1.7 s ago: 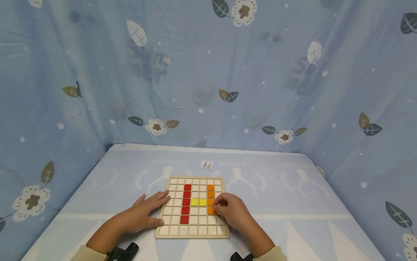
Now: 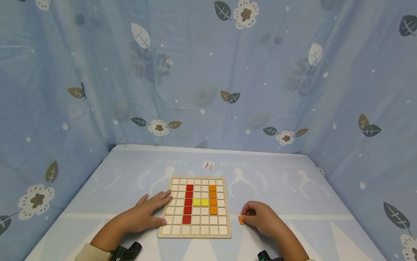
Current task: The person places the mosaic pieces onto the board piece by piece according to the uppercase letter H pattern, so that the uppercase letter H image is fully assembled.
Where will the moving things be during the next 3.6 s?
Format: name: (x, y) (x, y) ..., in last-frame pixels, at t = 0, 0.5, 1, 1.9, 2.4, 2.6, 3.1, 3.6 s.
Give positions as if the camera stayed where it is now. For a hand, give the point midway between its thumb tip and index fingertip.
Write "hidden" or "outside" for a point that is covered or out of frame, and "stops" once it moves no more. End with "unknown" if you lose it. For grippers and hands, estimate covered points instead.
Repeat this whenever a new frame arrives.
orange square mosaic tile: (242, 220) (241, 217) (223, 211) (216, 218) (215, 218) (215, 220) (215, 216) (214, 220)
right hand: (240, 219) (240, 214) (222, 210) (214, 215) (214, 216) (214, 218) (215, 215) (213, 218)

